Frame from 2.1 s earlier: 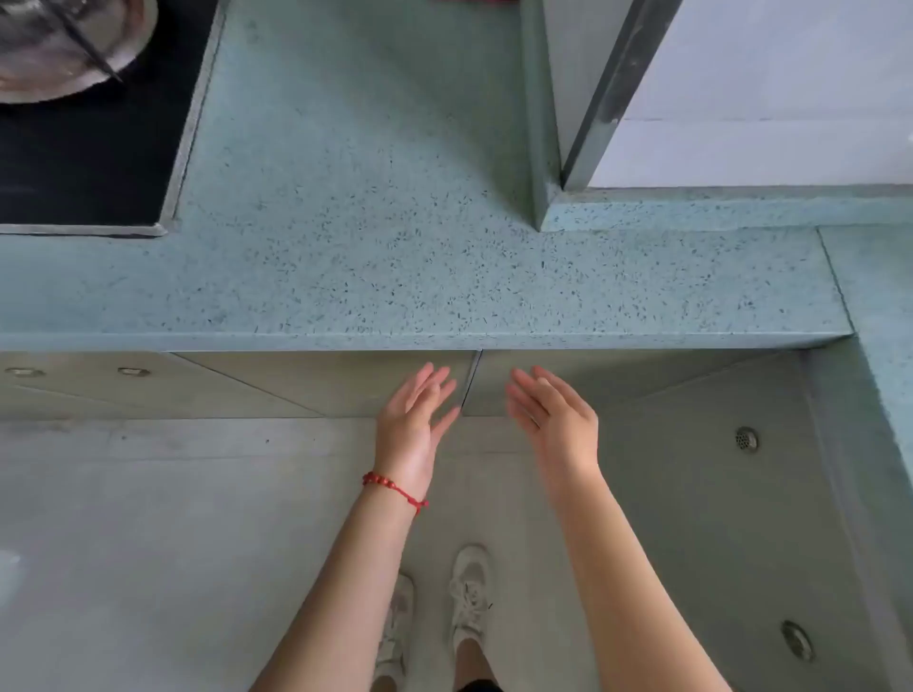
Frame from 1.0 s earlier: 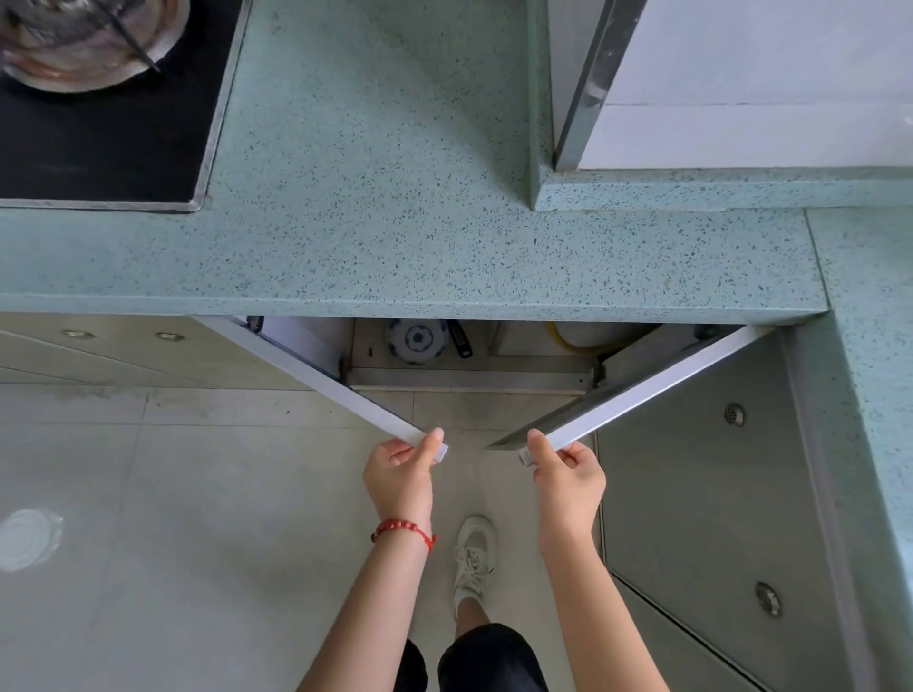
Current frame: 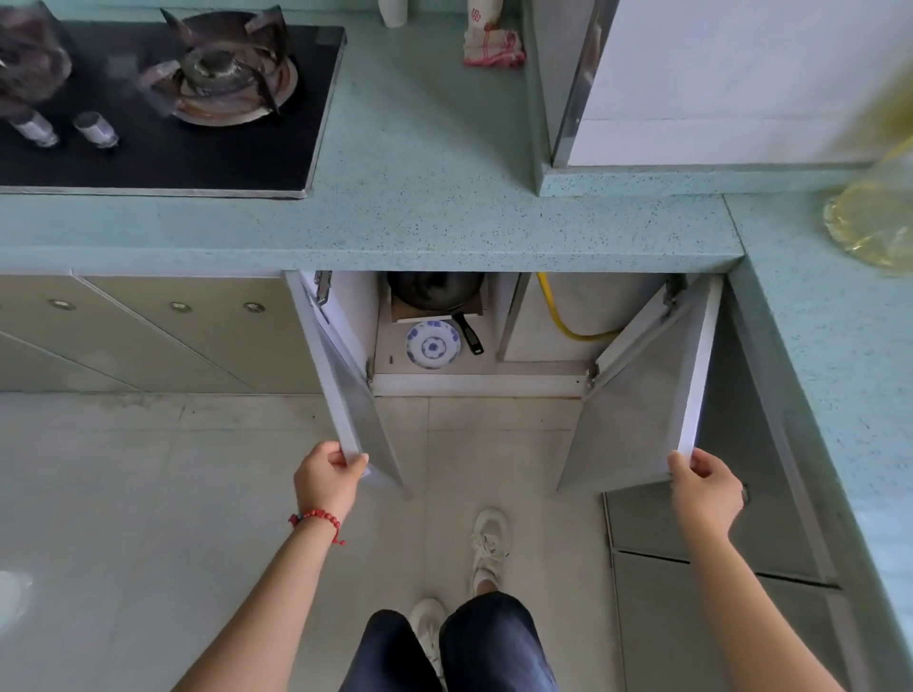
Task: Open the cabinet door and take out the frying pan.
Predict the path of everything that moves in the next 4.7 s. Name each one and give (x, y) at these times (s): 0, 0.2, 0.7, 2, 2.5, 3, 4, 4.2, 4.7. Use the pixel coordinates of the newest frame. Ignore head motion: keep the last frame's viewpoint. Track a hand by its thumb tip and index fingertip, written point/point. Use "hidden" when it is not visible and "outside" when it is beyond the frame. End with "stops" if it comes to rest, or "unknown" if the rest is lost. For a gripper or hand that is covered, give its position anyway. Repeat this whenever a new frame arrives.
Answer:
left-hinged cabinet door: (342, 385) (338, 389) (305, 401) stops
right-hinged cabinet door: (649, 399) (653, 406) (649, 422) stops
black frying pan: (435, 287) (435, 287) (435, 287) (435, 287) (441, 298) (442, 298) (439, 299) (437, 292) (432, 310)
left hand: (363, 456)/(356, 456) (322, 475)/(317, 481) (369, 498)/(354, 483) (450, 368)/(438, 361) (451, 354)/(441, 341) (455, 333)/(458, 337) (456, 341)/(457, 339) (455, 339)/(458, 336) (455, 359)/(456, 355)
right hand: (676, 454)/(669, 461) (695, 467)/(696, 471) (554, 483)/(572, 464) (489, 359)/(497, 347) (466, 342)/(470, 338) (455, 355)/(457, 349) (453, 350)/(451, 356) (454, 348)/(453, 353) (454, 370)/(453, 373)

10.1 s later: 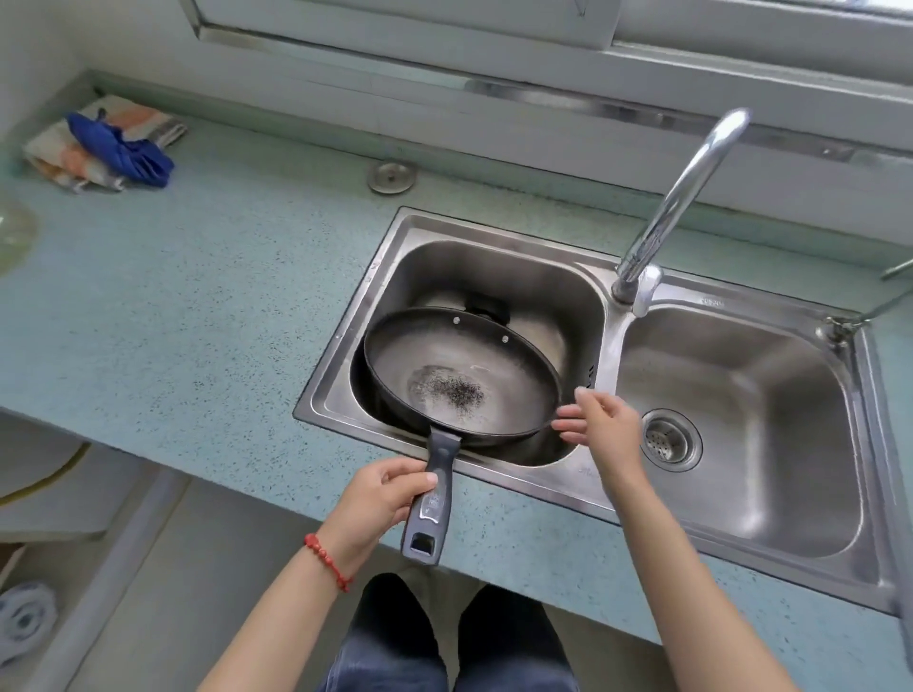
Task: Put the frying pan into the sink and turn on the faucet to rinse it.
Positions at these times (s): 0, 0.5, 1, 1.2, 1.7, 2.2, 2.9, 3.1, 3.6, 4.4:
black frying pan: (461, 375) (478, 371) (481, 371) (480, 372) (474, 371) (458, 371) (438, 369) (438, 372) (452, 386) (476, 376)
chrome faucet lever: (646, 290) (647, 283) (659, 281) (660, 279) (665, 278) stops
left hand: (441, 481)/(444, 476) (446, 482)/(444, 469) (452, 482)/(438, 468) (446, 483)/(438, 469) (453, 482)/(438, 466) (450, 455)/(456, 475) (453, 467)/(459, 480) (457, 476)/(464, 490) (498, 540)/(503, 541) (514, 533)/(521, 528)
right hand: (577, 392)/(566, 399) (633, 299)/(630, 317) (666, 298)/(666, 309) (666, 292)/(669, 304) (669, 292)/(662, 306) (458, 454)/(456, 469) (408, 501)/(411, 521) (407, 517)/(413, 531) (467, 600)/(469, 616) (484, 626)/(495, 625)

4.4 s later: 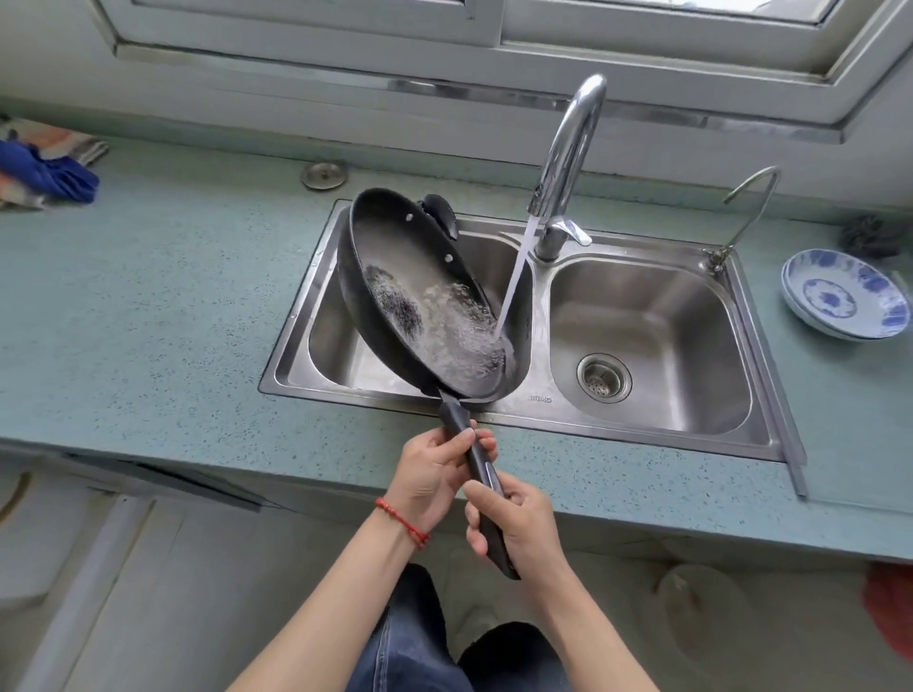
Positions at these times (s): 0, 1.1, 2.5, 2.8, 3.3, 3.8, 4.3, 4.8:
black frying pan: (424, 297) (436, 255) (489, 306) (491, 303) (485, 300) (475, 295) (481, 301) (455, 301)
left hand: (475, 430)/(480, 425) (479, 395)/(492, 392) (513, 395)/(519, 397) (516, 395)/(522, 399) (514, 392)/(519, 395) (508, 388)/(513, 392) (507, 389)/(513, 394) (495, 394)/(495, 395)
right hand: (458, 490)/(468, 495) (480, 464)/(482, 474) (499, 450)/(490, 447) (503, 451)/(492, 447) (502, 441)/(491, 434) (499, 433)/(479, 425) (495, 442)/(486, 437) (477, 440)/(476, 452)

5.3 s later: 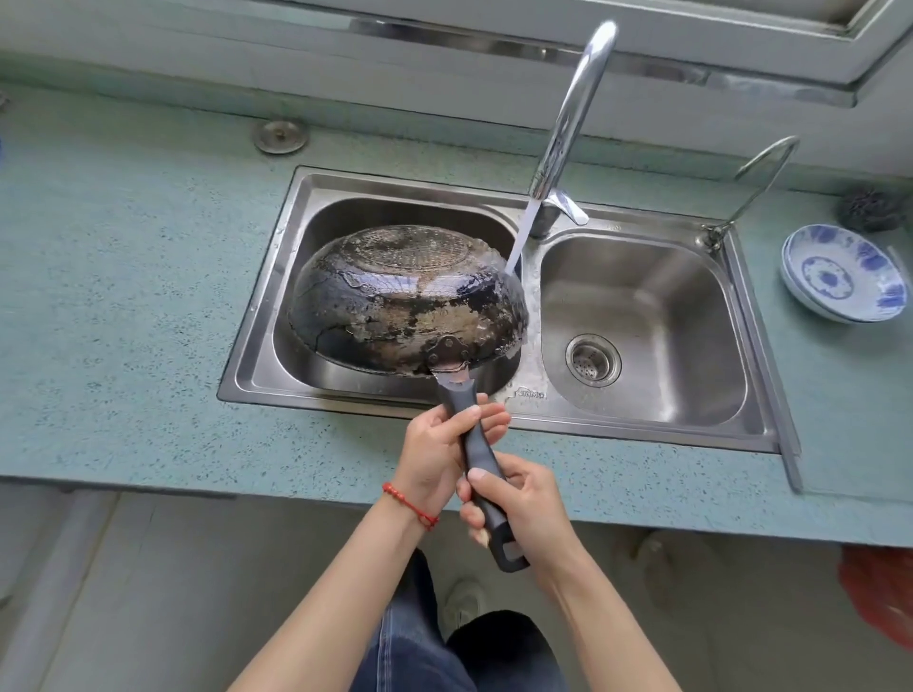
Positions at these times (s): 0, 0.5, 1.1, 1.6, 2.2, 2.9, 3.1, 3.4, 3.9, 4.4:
black frying pan: (408, 301) (372, 289) (387, 276) (373, 261) (382, 259) (385, 281) (399, 290) (409, 301) (403, 333) (393, 324)
left hand: (481, 408)/(492, 402) (484, 412)/(488, 412) (468, 404)/(492, 398) (467, 400)/(481, 403) (475, 391)/(481, 406) (444, 395)/(455, 409) (451, 404)/(460, 422) (454, 413)/(462, 432) (437, 429)/(448, 452) (428, 396)/(431, 428)
right hand: (463, 472)/(466, 481) (471, 478)/(477, 483) (471, 479)/(474, 498) (466, 483)/(465, 487) (478, 455)/(474, 480) (431, 473)/(427, 486) (433, 478)/(420, 492) (430, 486)/(414, 503) (406, 489)/(390, 516) (398, 431)/(382, 451)

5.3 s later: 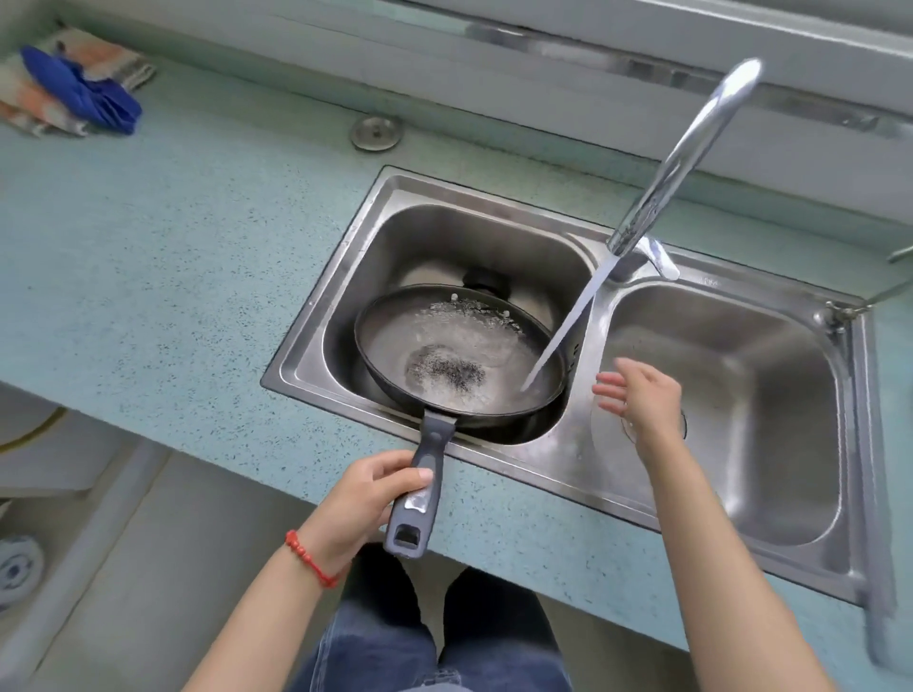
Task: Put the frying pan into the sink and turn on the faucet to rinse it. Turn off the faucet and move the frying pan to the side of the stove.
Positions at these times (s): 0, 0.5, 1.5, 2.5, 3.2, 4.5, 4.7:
black frying pan: (459, 355) (473, 351) (456, 352) (418, 355) (418, 365) (369, 278) (365, 260)
chrome faucet lever: (659, 258) (661, 255) (633, 270) stops
left hand: (431, 473)/(446, 468) (436, 475)/(444, 466) (436, 474)/(444, 465) (441, 458)/(439, 473) (427, 496)/(461, 517) (455, 519)/(454, 499) (459, 510)/(451, 499)
right hand: (618, 361)/(608, 363) (660, 271)/(649, 279) (584, 337)/(570, 345) (399, 483)/(384, 491) (401, 598)/(406, 608) (395, 635)/(403, 581) (409, 614)/(404, 576)

